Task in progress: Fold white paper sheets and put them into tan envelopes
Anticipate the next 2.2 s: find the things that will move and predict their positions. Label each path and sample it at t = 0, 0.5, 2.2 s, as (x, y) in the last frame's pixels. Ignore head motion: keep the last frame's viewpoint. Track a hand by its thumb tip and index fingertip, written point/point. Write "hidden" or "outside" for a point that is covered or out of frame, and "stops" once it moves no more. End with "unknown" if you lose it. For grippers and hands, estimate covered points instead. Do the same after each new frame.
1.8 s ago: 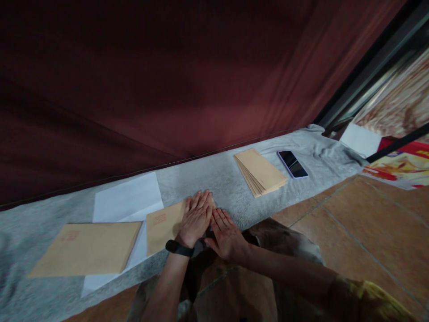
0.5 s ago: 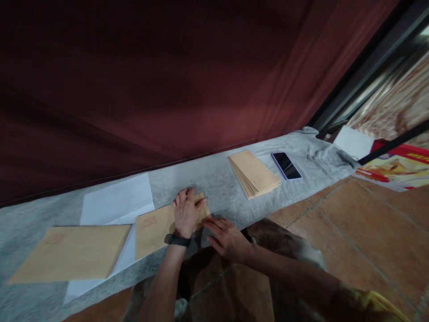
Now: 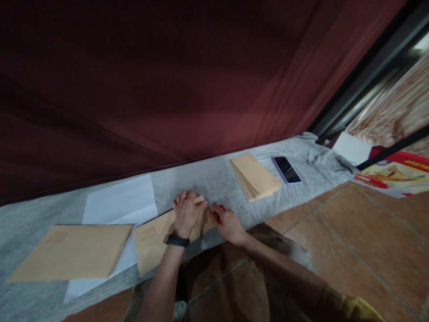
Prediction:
tan envelope: (171, 231) (171, 232) (261, 173)
left hand: (203, 202)/(197, 200) (203, 196)/(202, 201) (211, 219)/(219, 217)
right hand: (212, 216)/(209, 211) (207, 223)/(209, 226) (269, 181)/(279, 186)

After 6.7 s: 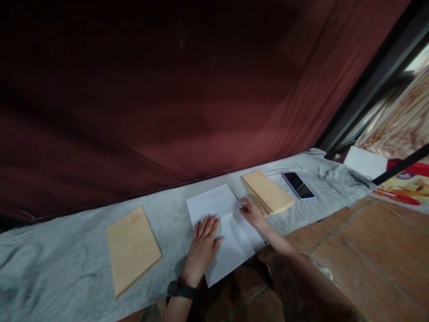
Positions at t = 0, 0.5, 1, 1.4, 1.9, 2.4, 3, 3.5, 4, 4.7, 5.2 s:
white paper sheet: (223, 225) (223, 222) (221, 221) (223, 220) (221, 223) (220, 226) (218, 223) (217, 212) (218, 214) (218, 218) (217, 218)
left hand: (219, 237)/(221, 221) (215, 230)/(218, 217) (189, 239)/(202, 223) (188, 251)/(205, 229) (182, 256)/(203, 232) (189, 247)/(203, 236) (197, 240)/(198, 240) (196, 233)/(195, 232) (195, 232)/(192, 224) (193, 236)/(194, 227) (193, 235)/(195, 228)

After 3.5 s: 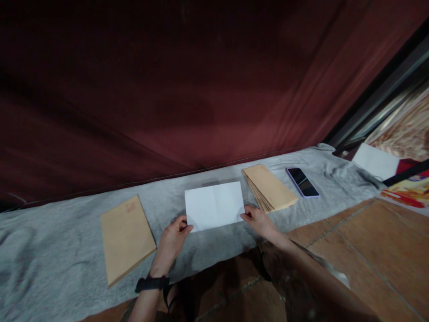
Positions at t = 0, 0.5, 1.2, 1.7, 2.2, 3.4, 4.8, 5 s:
left hand: (192, 226)/(191, 224) (191, 225)/(188, 216) (188, 229)/(190, 219) (189, 228)/(192, 220) (190, 227)/(192, 219) (227, 240)/(231, 222) (207, 244)/(194, 225) (204, 241)/(191, 224)
right hand: (243, 215)/(244, 219) (243, 216)/(241, 209) (244, 216)/(239, 202) (242, 217)/(235, 209) (239, 216)/(236, 209) (217, 228)/(216, 210) (235, 226)/(239, 209) (237, 226)/(241, 209)

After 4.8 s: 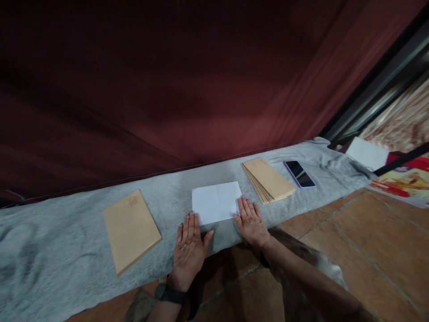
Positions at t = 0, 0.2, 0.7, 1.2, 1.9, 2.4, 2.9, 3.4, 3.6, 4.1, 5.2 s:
white paper sheet: (218, 202) (218, 203) (219, 202) (219, 202) (218, 202) (214, 205) (221, 226) (212, 216) (204, 216) stops
left hand: (210, 233)/(197, 216) (207, 231)/(194, 215) (207, 233)/(194, 216) (202, 218)/(193, 206) (213, 193)/(211, 184) (214, 195)/(213, 187) (200, 192)/(202, 191) (203, 208)/(202, 207) (196, 209)/(194, 209) (195, 214)/(193, 213) (193, 217)/(188, 217)
right hand: (236, 216)/(239, 201) (239, 216)/(242, 200) (226, 233)/(226, 210) (229, 241)/(236, 217) (243, 213)/(244, 200) (239, 207)/(239, 206) (243, 194)/(240, 196) (233, 186)/(230, 183) (223, 199)/(218, 192) (217, 207)/(215, 196) (230, 226)/(217, 217)

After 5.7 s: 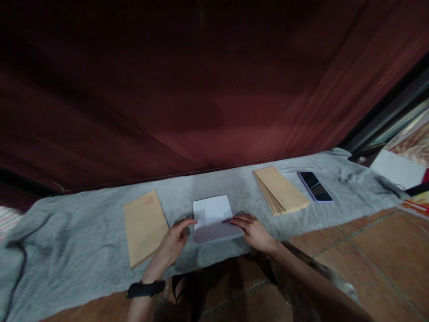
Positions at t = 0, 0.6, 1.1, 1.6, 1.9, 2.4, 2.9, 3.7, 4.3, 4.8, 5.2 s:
left hand: (188, 236)/(196, 224) (197, 230)/(198, 232) (197, 228)/(197, 235) (196, 225)/(196, 233) (196, 224)/(195, 232) (197, 225)/(194, 232) (197, 226)/(194, 232) (229, 237)/(227, 218) (230, 239)/(228, 219) (225, 242)/(230, 222) (221, 242)/(222, 221)
right hand: (240, 227)/(227, 223) (232, 220)/(232, 225) (234, 220)/(233, 211) (234, 220)/(232, 209) (234, 219)/(232, 210) (233, 220)/(231, 210) (232, 220)/(230, 211) (232, 220)/(230, 212) (228, 221)/(224, 212) (218, 237)/(215, 217) (219, 241)/(218, 219)

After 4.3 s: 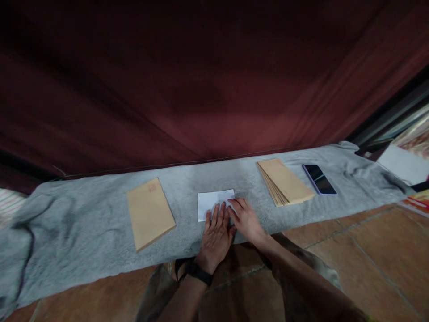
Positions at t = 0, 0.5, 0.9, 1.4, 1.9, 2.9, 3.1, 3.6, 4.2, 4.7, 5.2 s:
left hand: (232, 227)/(231, 209) (227, 230)/(233, 211) (223, 230)/(225, 209) (223, 231)/(222, 211) (219, 231)/(211, 211) (218, 234)/(215, 213) (218, 233)/(215, 213) (218, 234)/(215, 213) (214, 232)/(207, 210) (226, 234)/(226, 213) (222, 237)/(221, 216)
right hand: (231, 210)/(226, 202) (220, 225)/(218, 206) (222, 229)/(221, 208) (227, 234)/(224, 213) (231, 235)/(231, 213) (215, 246)/(219, 218) (221, 244)/(225, 217) (228, 240)/(232, 216) (232, 238)/(234, 216) (230, 227)/(227, 212) (222, 236)/(222, 213)

